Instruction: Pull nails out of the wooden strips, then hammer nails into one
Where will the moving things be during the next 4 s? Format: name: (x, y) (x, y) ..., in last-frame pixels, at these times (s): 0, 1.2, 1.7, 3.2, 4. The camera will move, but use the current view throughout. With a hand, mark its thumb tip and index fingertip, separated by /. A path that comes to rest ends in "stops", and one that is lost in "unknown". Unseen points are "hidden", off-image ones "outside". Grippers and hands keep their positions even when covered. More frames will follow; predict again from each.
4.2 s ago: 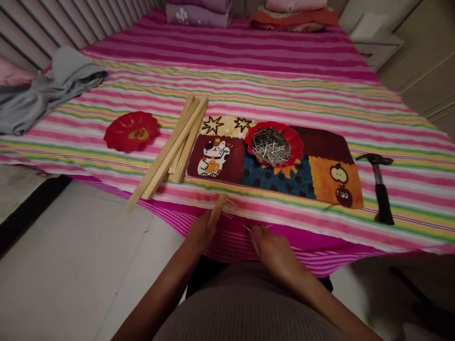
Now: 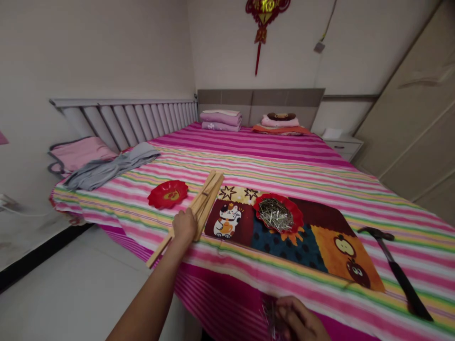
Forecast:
small bunch of metal nails: (270, 317) (270, 317) (264, 310) (282, 214) hidden
left hand: (192, 213)/(188, 212) outside outside outside outside
right hand: (279, 298)/(276, 304) (278, 338)/(279, 303) (265, 318)/(261, 310) (288, 215)/(283, 213) (272, 333)/(270, 334)

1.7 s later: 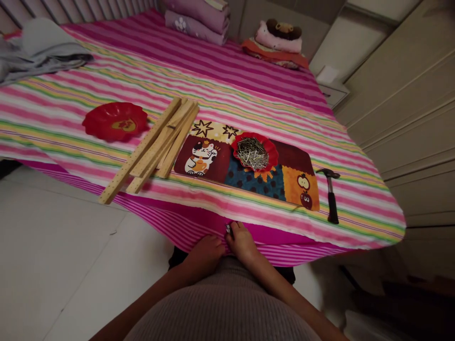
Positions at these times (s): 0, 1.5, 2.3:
small bunch of metal nails: (229, 229) (261, 154) hidden
right hand: (229, 234)/(226, 229) (267, 156)/(262, 154) (233, 242)/(231, 243)

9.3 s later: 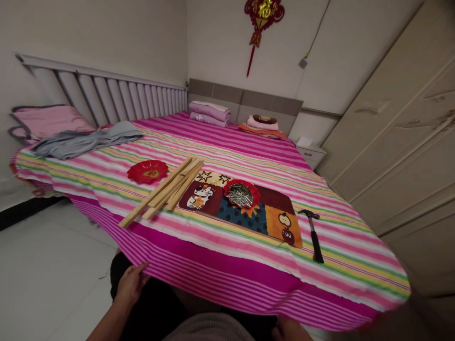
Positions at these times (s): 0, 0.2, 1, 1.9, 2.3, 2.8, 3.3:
right hand: (274, 314)/(267, 311) (264, 278)/(262, 283) (240, 266)/(239, 255) stops

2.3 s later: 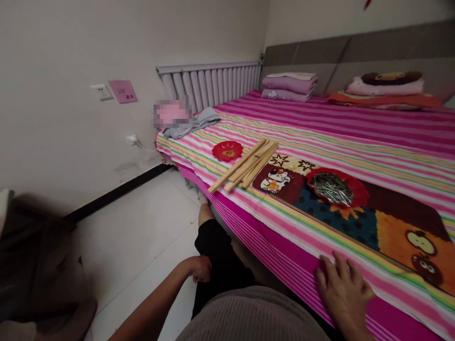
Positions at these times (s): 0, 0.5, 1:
left hand: (211, 279)/(208, 278) (227, 243)/(224, 239) (229, 262)/(225, 261)

